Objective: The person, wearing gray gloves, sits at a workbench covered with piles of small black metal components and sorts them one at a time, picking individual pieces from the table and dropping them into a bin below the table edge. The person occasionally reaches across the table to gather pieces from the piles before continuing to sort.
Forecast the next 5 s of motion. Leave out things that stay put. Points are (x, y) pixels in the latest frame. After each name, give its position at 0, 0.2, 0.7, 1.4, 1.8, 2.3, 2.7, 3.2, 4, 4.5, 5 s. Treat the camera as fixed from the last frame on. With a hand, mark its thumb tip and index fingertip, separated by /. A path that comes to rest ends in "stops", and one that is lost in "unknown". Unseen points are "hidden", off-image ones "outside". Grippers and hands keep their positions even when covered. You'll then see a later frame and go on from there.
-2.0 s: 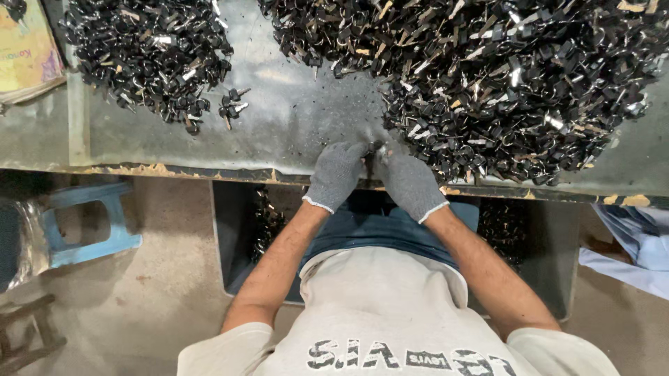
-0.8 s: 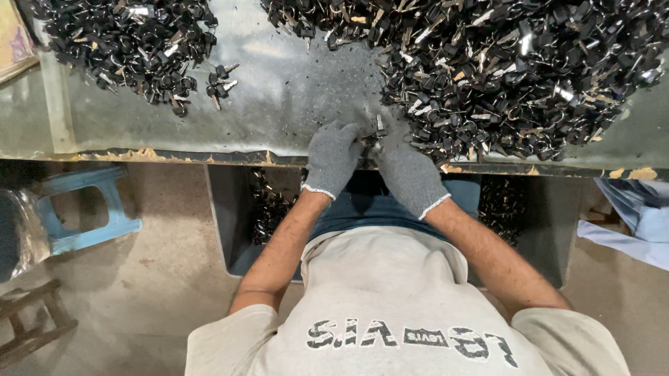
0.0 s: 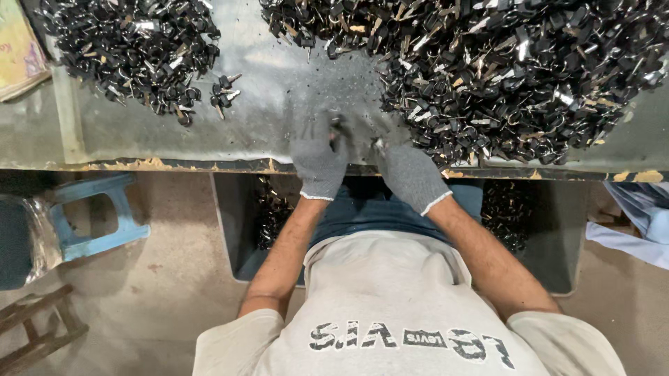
black-headed keys on a ring: (337, 127) (223, 110) stops
left hand: (338, 131)/(332, 115) (384, 120)/(372, 109) (374, 145)/(373, 132) (368, 142)/(370, 129) (365, 141)/(368, 131) (367, 144)/(369, 132) (363, 146)/(369, 128) (362, 146)/(359, 126) (362, 150)/(370, 135) (360, 153)/(363, 134) (366, 152)/(359, 124)
right hand: (383, 163)/(385, 154) (385, 163)/(390, 132) (391, 158)/(403, 127) (385, 153)/(396, 129) (381, 153)/(395, 122) (393, 159)/(398, 127) (386, 150)/(393, 135) (379, 146)/(380, 139) (379, 160)/(383, 153) (384, 161)/(389, 138) (384, 174)/(394, 170)

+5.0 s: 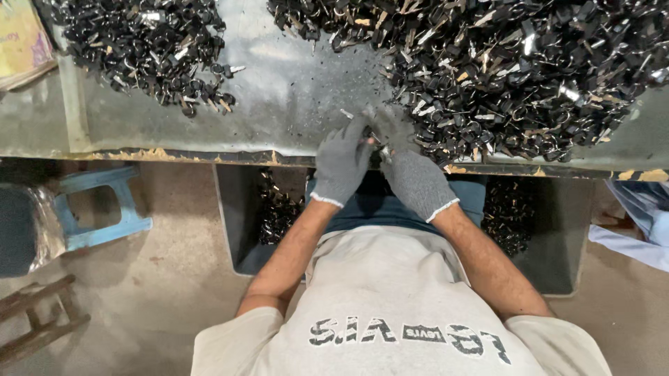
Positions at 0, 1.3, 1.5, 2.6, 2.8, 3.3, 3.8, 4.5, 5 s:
left hand: (369, 144)/(362, 116) (366, 148)/(366, 138) (369, 148)/(367, 142) (369, 133)/(373, 109) (368, 135)/(373, 120) (367, 138)/(368, 124) (364, 138)/(369, 124) (360, 142)/(363, 125) (363, 150)/(366, 140)
right hand: (386, 167)/(396, 164) (389, 156)/(394, 149) (383, 153)/(390, 143) (390, 153)/(406, 125) (386, 145)/(398, 132) (389, 147)/(395, 125) (385, 139)/(391, 123) (380, 144)/(386, 132) (385, 155)/(388, 128)

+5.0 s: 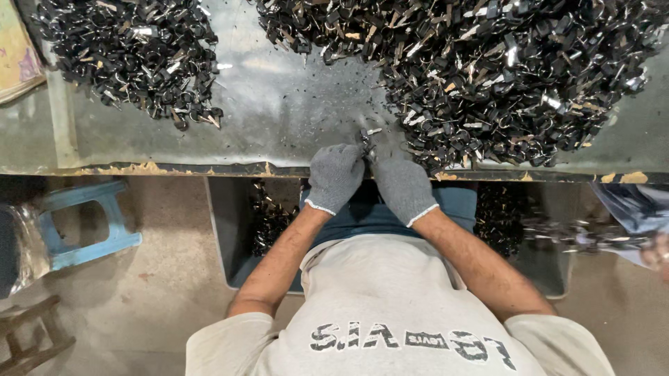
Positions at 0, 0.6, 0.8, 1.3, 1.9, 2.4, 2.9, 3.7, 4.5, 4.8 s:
black-headed keys on a ring: hidden (354, 138) (358, 136) (369, 132) (368, 131) (372, 130) hidden hidden hidden hidden
left hand: (358, 159)/(360, 150) (344, 158)/(328, 130) (366, 140)/(358, 114) (360, 150)/(360, 137) (360, 151)/(358, 138) (359, 151)/(360, 142) (357, 156)/(360, 133) (355, 155)/(352, 141) (351, 154)/(353, 136) (355, 157)/(365, 140)
right hand: (379, 164)/(381, 137) (380, 171)/(388, 160) (377, 168)/(380, 150) (374, 163)/(380, 149) (378, 156)/(382, 117) (383, 155)/(382, 142) (384, 162)/(388, 141) (382, 171)/(383, 152) (375, 162)/(377, 142) (379, 165)/(381, 153)

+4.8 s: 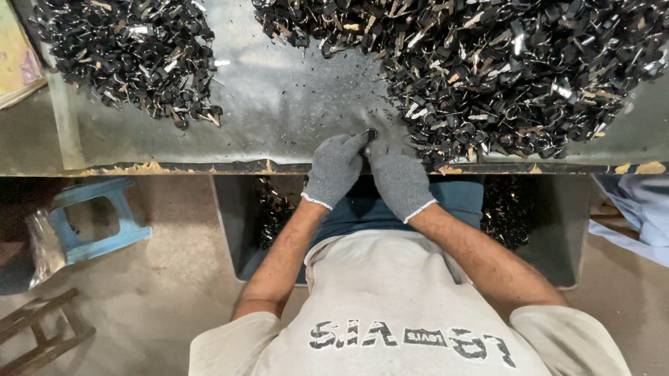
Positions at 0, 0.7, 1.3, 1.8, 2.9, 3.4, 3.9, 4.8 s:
black-headed keys on a ring: hidden hidden hidden hidden (374, 112) (366, 124) (366, 130) hidden
left hand: (355, 155)/(364, 137) (352, 155)/(351, 127) (352, 150)/(348, 148) (355, 158)/(353, 154) (359, 131)/(353, 113) (352, 143)/(355, 132) (353, 146)/(355, 132) (356, 150)/(352, 143)
right hand: (380, 162)/(382, 149) (374, 163)/(378, 115) (372, 164)/(378, 126) (369, 161)/(376, 157) (385, 173)/(394, 166) (377, 151)/(379, 135) (373, 154)/(372, 146) (382, 162)/(382, 148)

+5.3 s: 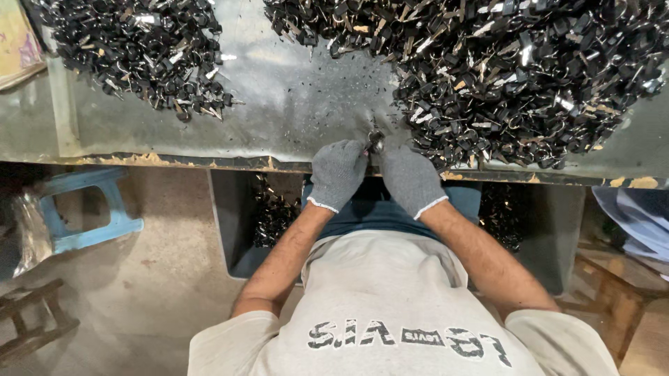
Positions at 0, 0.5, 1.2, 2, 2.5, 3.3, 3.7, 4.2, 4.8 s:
black-headed keys on a ring: hidden hidden hidden hidden hidden (376, 135) (338, 118) hidden hidden
left hand: (364, 156)/(360, 151) (362, 137)/(362, 121) (357, 146)/(359, 133) (361, 148)/(361, 136) (356, 150)/(361, 131) (361, 155)/(361, 147) (347, 125)/(342, 120) (398, 127)/(407, 108) (388, 143)/(388, 126)
right hand: (386, 160)/(387, 146) (365, 177)/(362, 155) (377, 157)/(378, 151) (379, 149)/(383, 127) (380, 156)/(383, 132) (379, 163)/(383, 155) (389, 162)/(392, 156) (390, 169)/(397, 157) (384, 160)/(399, 140)

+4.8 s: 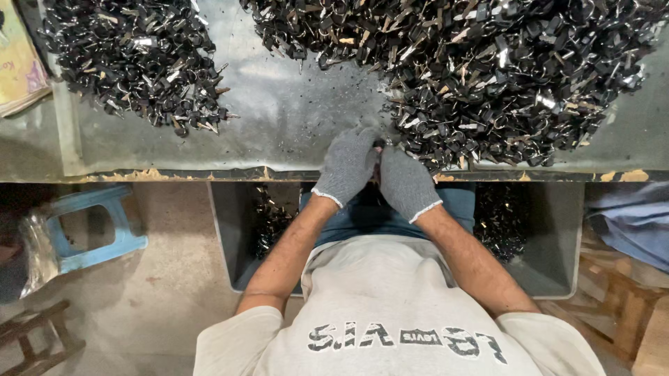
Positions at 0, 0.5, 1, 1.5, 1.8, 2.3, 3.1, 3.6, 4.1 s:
black-headed keys on a ring: (379, 145) (368, 133) (370, 134) (368, 131) (366, 135) hidden hidden hidden hidden
left hand: (376, 147)/(375, 131) (355, 151)/(357, 138) (358, 153)/(359, 138) (357, 151)/(359, 140) (357, 154)/(356, 140) (351, 159)/(357, 138) (351, 161)/(354, 151) (347, 165)/(345, 165) (350, 145)/(351, 131)
right hand: (374, 164)/(387, 143) (375, 158)/(378, 143) (378, 161)/(378, 150) (380, 157)/(383, 143) (376, 155)/(381, 140) (376, 165)/(377, 136) (366, 161)/(363, 136) (369, 171)/(375, 168) (375, 162)/(386, 141)

